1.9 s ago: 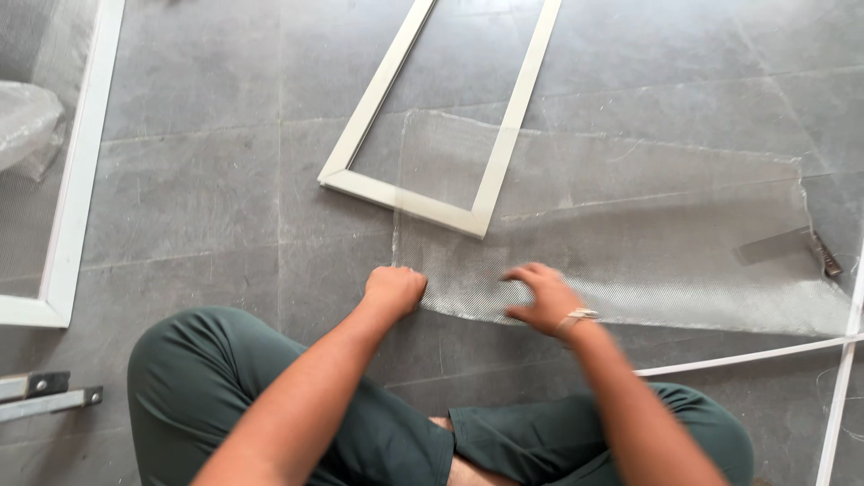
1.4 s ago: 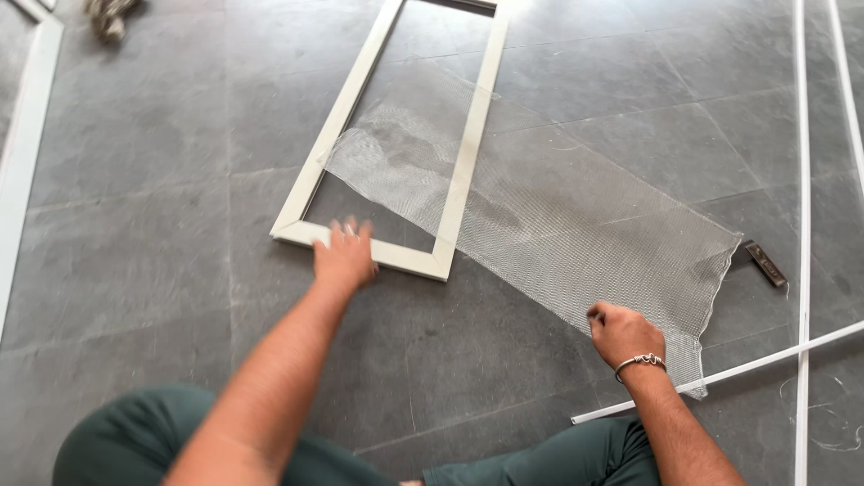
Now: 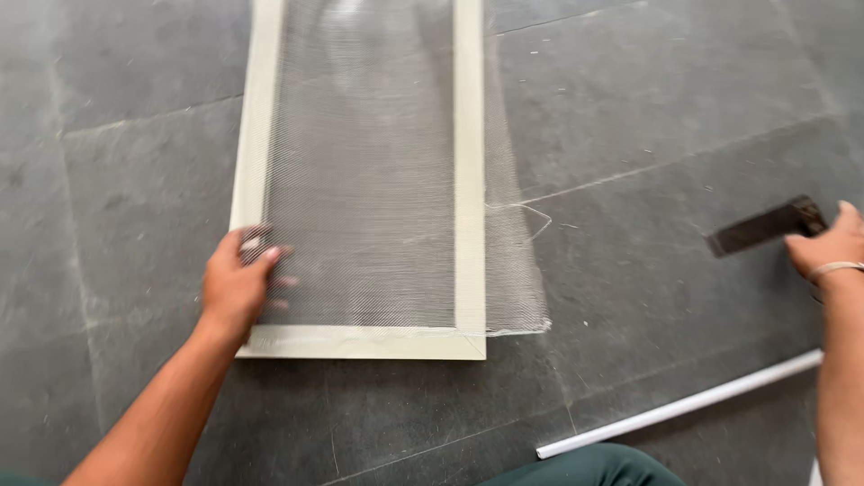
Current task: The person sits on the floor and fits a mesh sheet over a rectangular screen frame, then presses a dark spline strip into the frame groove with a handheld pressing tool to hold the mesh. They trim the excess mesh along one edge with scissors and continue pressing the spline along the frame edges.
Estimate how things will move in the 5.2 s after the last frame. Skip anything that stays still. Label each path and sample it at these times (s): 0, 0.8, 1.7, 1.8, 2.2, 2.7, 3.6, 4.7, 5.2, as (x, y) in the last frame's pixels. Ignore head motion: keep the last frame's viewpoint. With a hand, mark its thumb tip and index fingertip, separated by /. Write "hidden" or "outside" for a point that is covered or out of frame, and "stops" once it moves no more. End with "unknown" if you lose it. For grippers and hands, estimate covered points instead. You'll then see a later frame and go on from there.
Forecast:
wire mesh sheet: (391, 162) (375, 104) (354, 186) (346, 194) (368, 120) (376, 147) (404, 176) (411, 199) (413, 201)
dark metal try square (pressing tool): (769, 227) (667, 267) (527, 275) (521, 272) (551, 261) (548, 262) (397, 308) (347, 323) (294, 311)
left hand: (276, 254)/(269, 233) (285, 242)/(247, 206) (275, 326)/(251, 301) (256, 311)/(241, 286) (258, 271)/(228, 241) (281, 277)/(265, 247) (293, 276)/(280, 246) (290, 280)/(286, 249) (294, 280)/(287, 250)
right hand: (781, 226)/(844, 186) (677, 293)/(677, 295) (502, 293)/(522, 249) (500, 289)/(518, 244) (521, 284)/(553, 241) (520, 281)/(542, 239) (437, 303)/(433, 305) (377, 309)/(384, 322) (315, 284)/(351, 287)

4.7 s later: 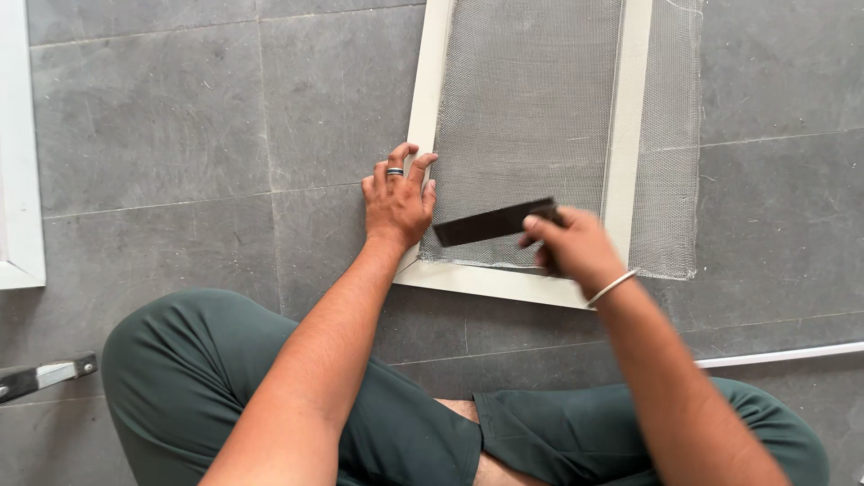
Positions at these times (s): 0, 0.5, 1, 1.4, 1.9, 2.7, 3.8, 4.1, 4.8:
wire mesh sheet: (560, 128) (557, 125) (554, 125) (555, 128) (549, 122) (553, 123) (554, 132) (554, 135) (560, 110)
dark metal try square (pressing tool): (506, 223) (470, 205) (460, 199) (460, 200) (448, 198) (437, 207) (511, 226) (550, 228) (486, 230)
left hand: (429, 187)/(431, 158) (433, 188)/(433, 159) (434, 186)/(434, 160) (434, 186)/(434, 162) (433, 188)/(435, 164) (426, 188)/(432, 162) (429, 193)/(435, 158) (428, 191)/(435, 157) (434, 160)/(442, 131)
right hand: (525, 219)/(526, 233) (479, 186)/(509, 195) (464, 175)/(492, 182) (466, 173)/(494, 180) (455, 173)/(477, 178) (425, 193)/(458, 201) (518, 214)/(545, 220) (547, 219)/(578, 221) (507, 233)/(507, 240)

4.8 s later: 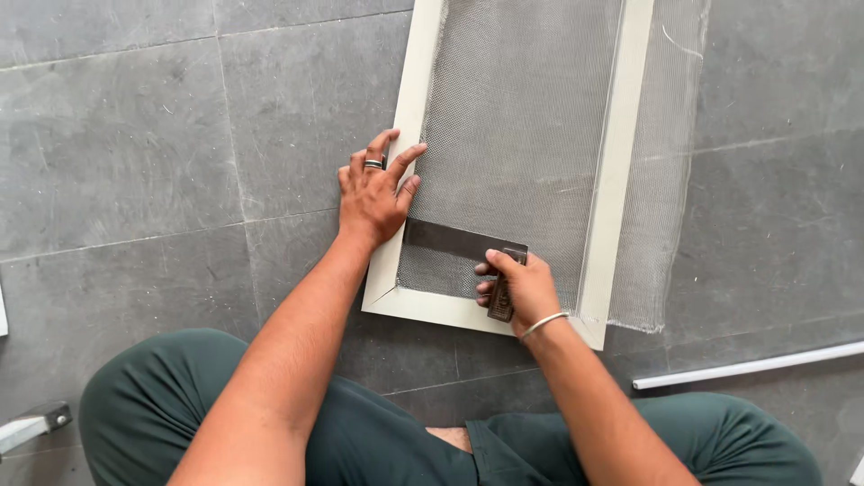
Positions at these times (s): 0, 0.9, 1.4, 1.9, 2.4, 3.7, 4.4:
wire mesh sheet: (547, 149) (547, 149) (547, 149) (547, 149) (547, 149) (547, 149) (652, 103)
narrow cream screen frame: (516, 155) (516, 155) (516, 155) (516, 155) (516, 155) (516, 155) (620, 127)
dark metal try square (pressing tool): (473, 247) (476, 172) (477, 132) (461, 90) (598, 257) (621, 232) (859, 240)
left hand: (416, 178)/(422, 146) (408, 177)/(416, 143) (407, 178)/(411, 141) (407, 177)/(409, 140) (492, 248)/(476, 213) (550, 329)/(538, 285) (665, 307)/(681, 268)
right hand: (495, 250)/(494, 256) (489, 174)/(489, 184) (487, 131)/(485, 139) (462, 88)/(461, 101) (619, 245)/(626, 240) (643, 227)/(650, 211) outside/(852, 283)

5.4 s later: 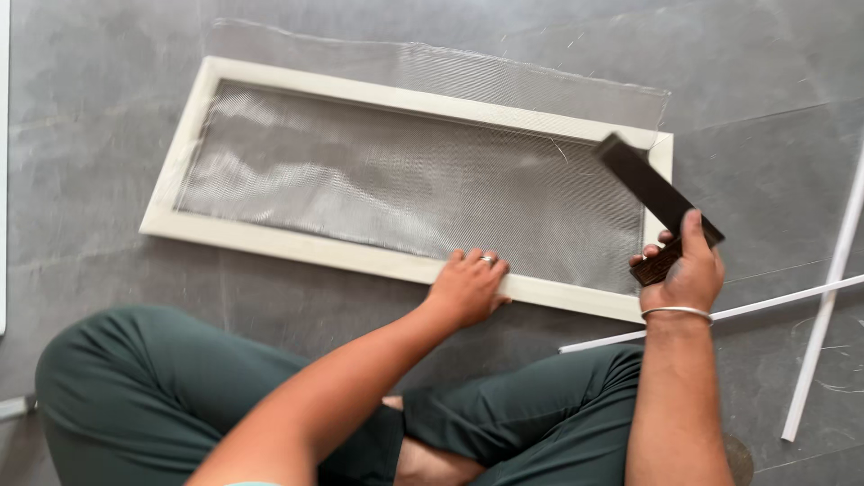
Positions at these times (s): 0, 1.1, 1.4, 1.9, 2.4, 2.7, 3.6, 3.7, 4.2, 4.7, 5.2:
wire mesh sheet: (432, 165) (401, 146) stops
narrow cream screen frame: (412, 185) (396, 171) stops
dark metal try square (pressing tool): (655, 196) (450, 225) (410, 232) (384, 221) (345, 208) (380, 199) (333, 176) (337, 180) (314, 172) (277, 158) (242, 147)
left hand: (505, 297)/(498, 262) (373, 238)/(374, 230) (367, 240)/(370, 226) (306, 218)/(269, 199) (288, 223)/(246, 217) (304, 206)/(260, 193) (250, 190)/(193, 176) (247, 194)/(193, 176) (246, 195)/(192, 182) (236, 196)/(190, 179) (235, 196)/(185, 187)
right hand: (693, 215)/(678, 221) (456, 202)/(477, 205) (403, 224)/(421, 210) (385, 206)/(401, 197) (343, 192)/(357, 186) (384, 185)/(396, 181) (337, 161)/(350, 162) (341, 151)/(356, 158) (318, 145)/(335, 151) (277, 132)/(291, 138) (244, 121)/(259, 125)

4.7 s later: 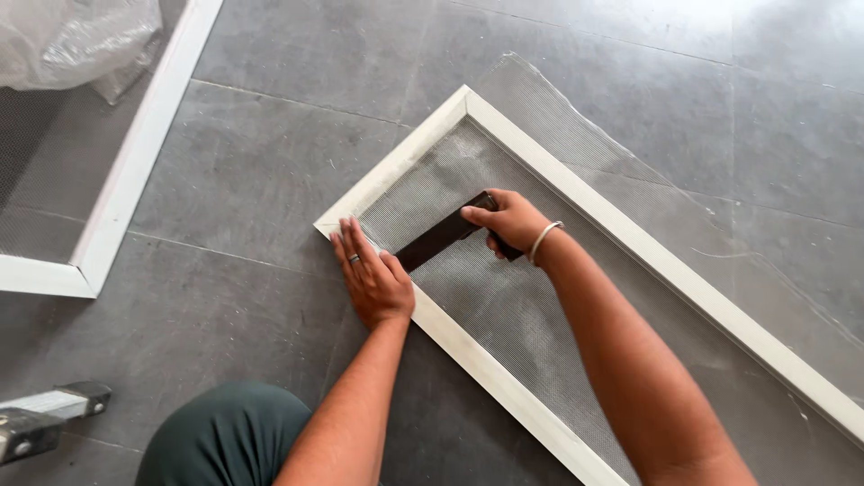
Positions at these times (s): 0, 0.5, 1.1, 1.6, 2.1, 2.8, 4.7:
wire mesh sheet: (614, 283) (614, 283) (614, 283) (614, 283) (614, 283) (608, 282) outside
narrow cream screen frame: (594, 317) (594, 317) (594, 317) (594, 317) (594, 317) (600, 299) outside
dark metal try square (pressing tool): (445, 234) (415, 205) (409, 201) (390, 202) (388, 208) (525, 444) hidden
left hand: (383, 249)/(347, 216) (381, 251)/(339, 222) (383, 253)/(340, 224) (392, 204)/(348, 180) (372, 234)/(326, 211) (362, 205)/(320, 200) outside/(445, 3)
right hand: (462, 210)/(469, 217) (432, 182)/(440, 188) (425, 185)/(432, 185) (398, 196)/(411, 191) (400, 194)/(411, 191) (603, 408)/(611, 417) unknown

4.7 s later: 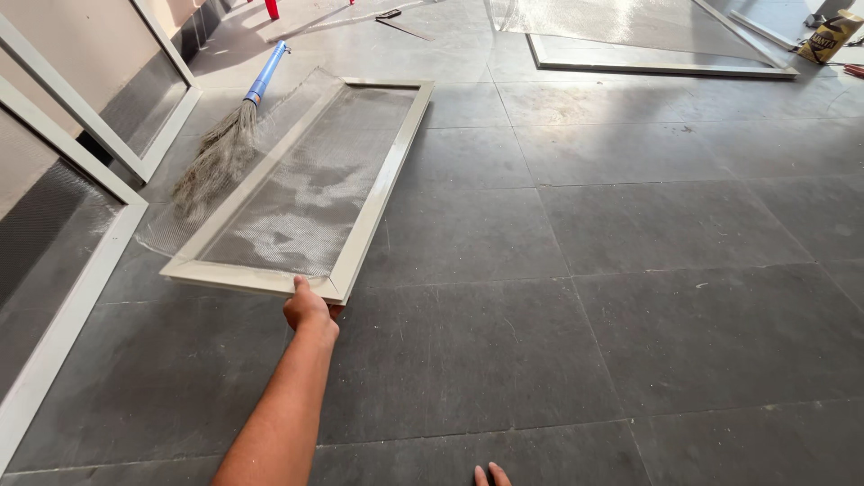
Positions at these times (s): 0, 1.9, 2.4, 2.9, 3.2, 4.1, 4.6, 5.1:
wire mesh sheet: (290, 182) (289, 102) (310, 115) (322, 178) (317, 255) (347, 464) outside outside
narrow cream screen frame: (317, 178) (306, 101) (324, 119) (336, 183) (337, 252) (388, 438) outside outside
left hand: (296, 274)/(310, 282) (302, 173)/(314, 178) (348, 211)/(352, 220) (372, 286)/(379, 294) (391, 361)/(397, 366) outside outside outside

